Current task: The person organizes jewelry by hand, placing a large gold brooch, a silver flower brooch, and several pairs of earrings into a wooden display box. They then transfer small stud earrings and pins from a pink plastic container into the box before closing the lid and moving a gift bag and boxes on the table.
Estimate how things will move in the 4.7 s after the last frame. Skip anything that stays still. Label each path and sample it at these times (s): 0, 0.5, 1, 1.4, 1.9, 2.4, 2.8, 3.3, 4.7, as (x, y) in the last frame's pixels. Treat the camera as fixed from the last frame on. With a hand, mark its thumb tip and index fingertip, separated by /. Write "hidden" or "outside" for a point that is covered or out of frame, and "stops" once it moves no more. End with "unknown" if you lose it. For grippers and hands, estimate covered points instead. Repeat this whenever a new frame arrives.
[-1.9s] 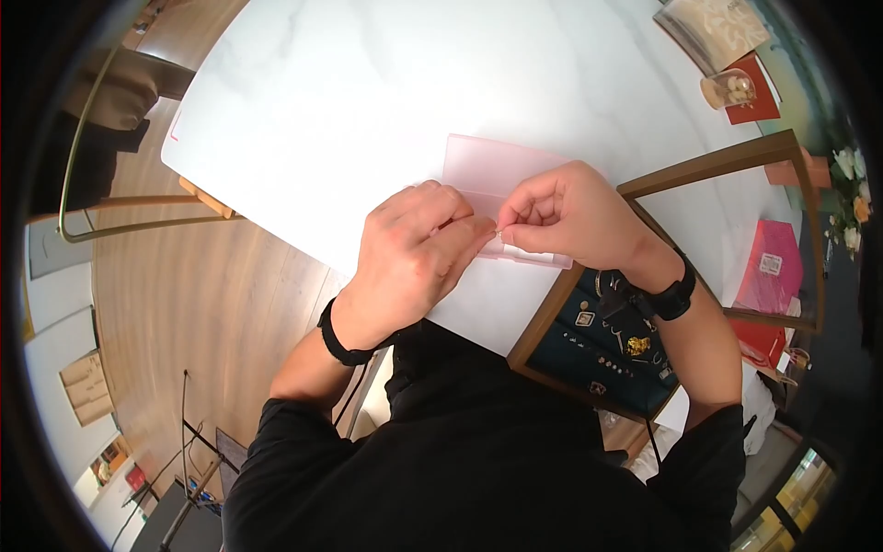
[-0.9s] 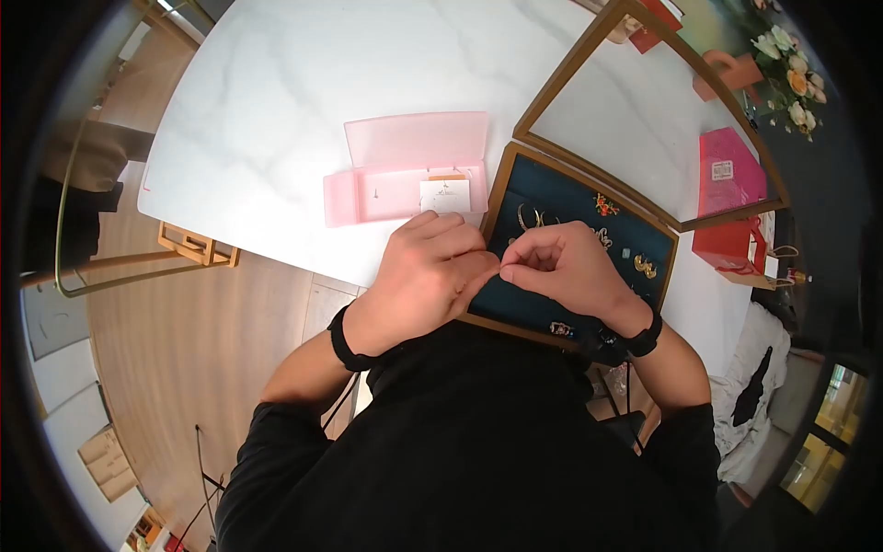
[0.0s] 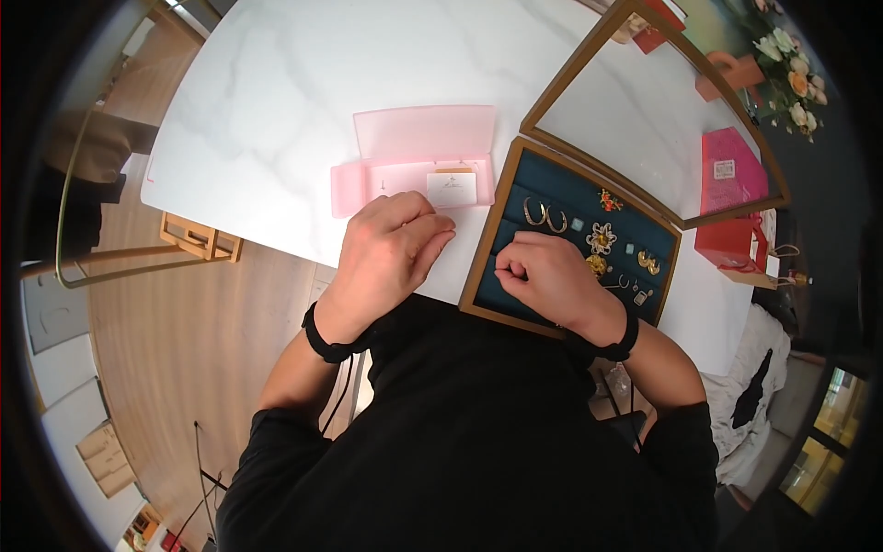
small silver stud earring: (382, 185) (382, 185) (382, 185) (382, 185) (382, 185) (400, 178) (413, 174) (615, 236) (612, 305)
left hand: (444, 233)/(445, 226) (442, 235)/(442, 228) (438, 232)/(439, 224) (374, 190)/(379, 182) (347, 186)/(350, 176) (370, 193)/(369, 193) (373, 192)/(372, 189) (480, 246)/(480, 238) (602, 305)/(609, 303)
right hand: (503, 274)/(506, 270) (500, 267)/(506, 261) (561, 270)/(570, 258) (529, 236)/(533, 227) (455, 195)/(456, 193) (439, 198)/(446, 199) (440, 189)/(442, 192) (613, 246)/(613, 242) (614, 314)/(617, 309)

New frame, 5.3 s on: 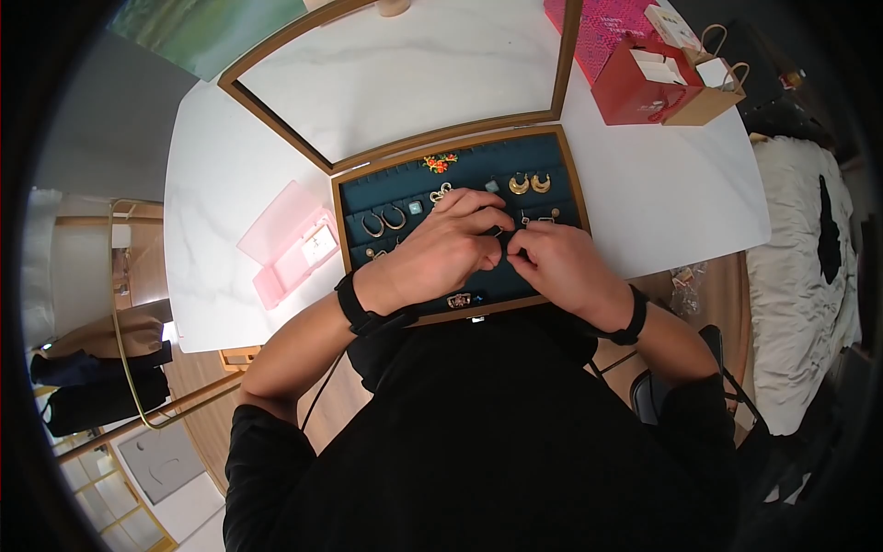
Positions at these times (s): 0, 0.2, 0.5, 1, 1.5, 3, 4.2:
small silver stud earring: (508, 255) (512, 256) (526, 254) (523, 255) hidden (507, 257) (507, 257)
left hand: (484, 264)/(486, 259) (487, 261)/(491, 258) (489, 259)/(494, 257) (493, 262)/(497, 258) (498, 262)/(501, 254) (443, 270)/(451, 250) (415, 270)/(414, 252)
right hand: (516, 262)/(517, 258) (519, 261)/(524, 255) (530, 258)/(537, 251) (528, 258)/(535, 252) (535, 210)/(530, 199) (530, 227)/(525, 215) (532, 215)/(535, 202)

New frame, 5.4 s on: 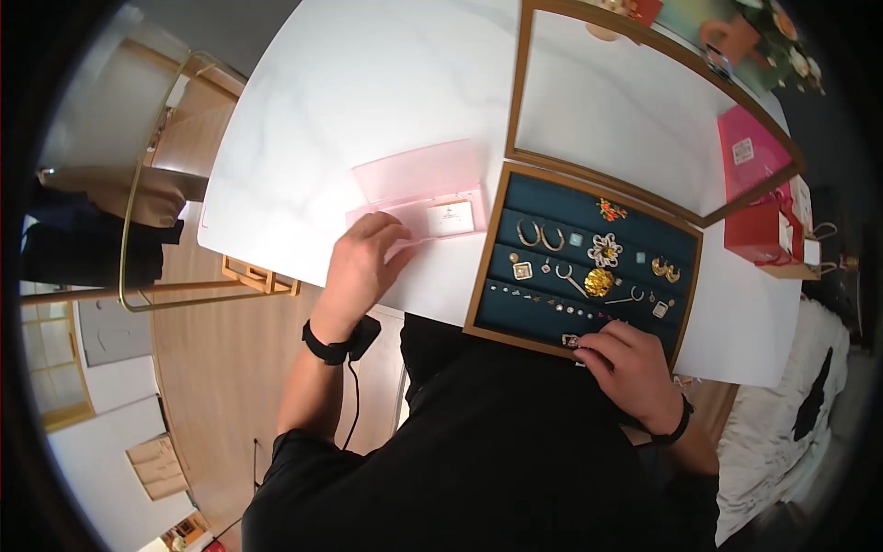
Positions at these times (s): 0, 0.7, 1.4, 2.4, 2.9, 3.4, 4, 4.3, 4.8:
pink plastic container: (419, 197) (402, 232) (411, 228) (409, 229) (407, 226) (413, 224) (413, 221) (414, 228) (414, 228)
tiny stud earring: hidden hidden hidden hidden (461, 258) (513, 267) (554, 290) (558, 293) (609, 317)
left hand: (411, 248)/(405, 236) (406, 264)/(404, 255) (414, 258)/(423, 247) (396, 257)/(402, 246) (416, 260)/(426, 250) (419, 262)/(436, 248) (422, 257)/(422, 254) (450, 275)/(454, 269) (556, 305)/(564, 299)
right hand: (579, 355)/(585, 343) (470, 258)/(470, 254) (464, 261)/(459, 257) (440, 253)/(440, 252) (467, 265)/(471, 260) (530, 274)/(519, 268) (568, 299)/(556, 292) (569, 300)/(559, 294) (618, 318)/(610, 314)

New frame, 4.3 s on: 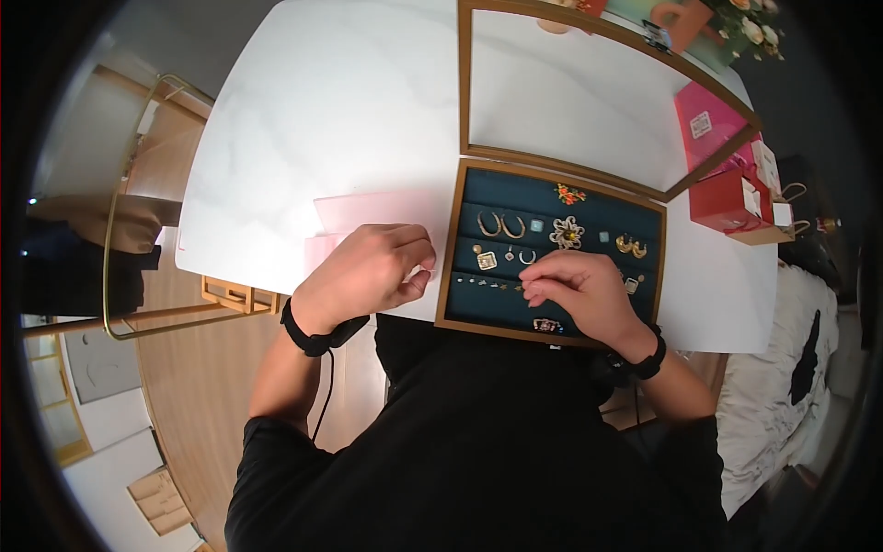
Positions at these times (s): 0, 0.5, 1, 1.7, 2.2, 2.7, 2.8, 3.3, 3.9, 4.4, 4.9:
tiny stud earring: (521, 277) (576, 296) (625, 307) (604, 303) (602, 303) (605, 303) (606, 303) (603, 301) (607, 304) stops
left hand: (415, 270)/(417, 264) (519, 288)/(526, 281) (501, 292)/(509, 286) (488, 283)/(497, 278) (487, 285)/(497, 278) (488, 286)/(495, 281) (487, 286)/(494, 281) (487, 289)/(496, 283) (489, 289)/(498, 285) (529, 299)/(539, 293) (582, 300)/(591, 295)
right hand: (533, 283)/(523, 278) (585, 296)/(577, 293) (624, 310)/(627, 304) (606, 309)/(610, 301) (604, 309)/(608, 302) (607, 309)/(611, 301) (608, 309)/(611, 301) (607, 309)/(608, 302) (611, 314)/(613, 302) stops

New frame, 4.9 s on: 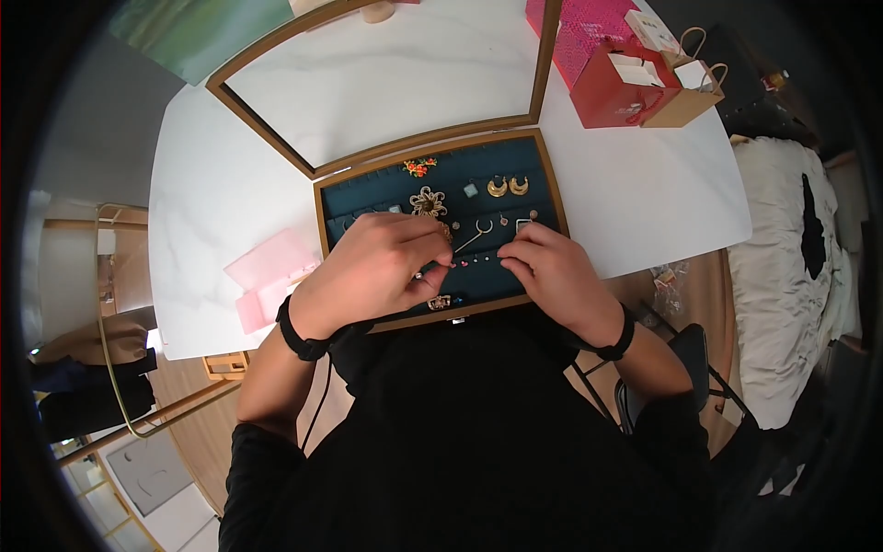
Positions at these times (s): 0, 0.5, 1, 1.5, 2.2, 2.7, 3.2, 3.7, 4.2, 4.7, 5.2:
tiny stud earring: (498, 257) (496, 259) (497, 258) (501, 253) (516, 255) (531, 261) hidden hidden hidden hidden hidden
left hand: (433, 269)/(433, 261) (425, 278)/(423, 272) (424, 279)/(423, 272) (427, 276)/(427, 268) (497, 261)/(506, 248) (519, 271)/(535, 256) (490, 286)/(493, 270) (291, 299)/(289, 294) (278, 299)/(273, 291) (279, 295)/(276, 283) (282, 289)/(281, 279)
right hand: (507, 263)/(506, 252) (501, 268)/(501, 256) (503, 267)/(501, 256) (507, 264)/(507, 251) (518, 255)/(509, 255) (530, 259)/(517, 258) (517, 271)/(515, 274) (451, 297)/(448, 295) (316, 294)/(315, 288) (305, 291)/(311, 290) (311, 289)/(315, 286)

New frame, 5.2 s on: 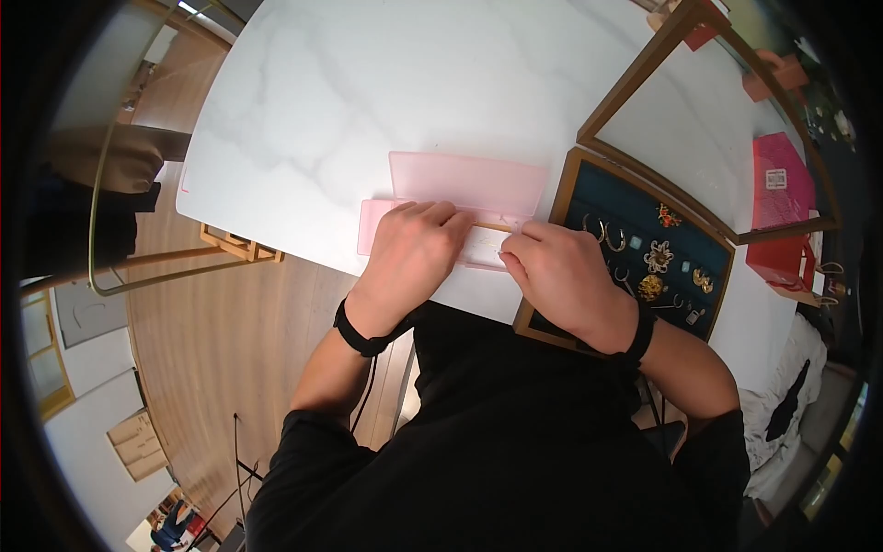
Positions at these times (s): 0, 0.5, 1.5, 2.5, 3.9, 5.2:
pink plastic container: (462, 213) (470, 208) (488, 197) (656, 285) stops
small pale stud earring: hidden hidden hidden (706, 340) (741, 311) (732, 328)
left hand: (457, 230)/(464, 218) (456, 231)/(470, 215) (473, 217)/(477, 219) (704, 336)/(716, 337) (734, 305)/(737, 303) (726, 325)/(730, 318)
right hand: (511, 259)/(518, 258) (578, 272)/(584, 265) (608, 364)/(618, 358) (701, 341)/(688, 339) (744, 319)/(737, 308) (734, 333)/(741, 327)

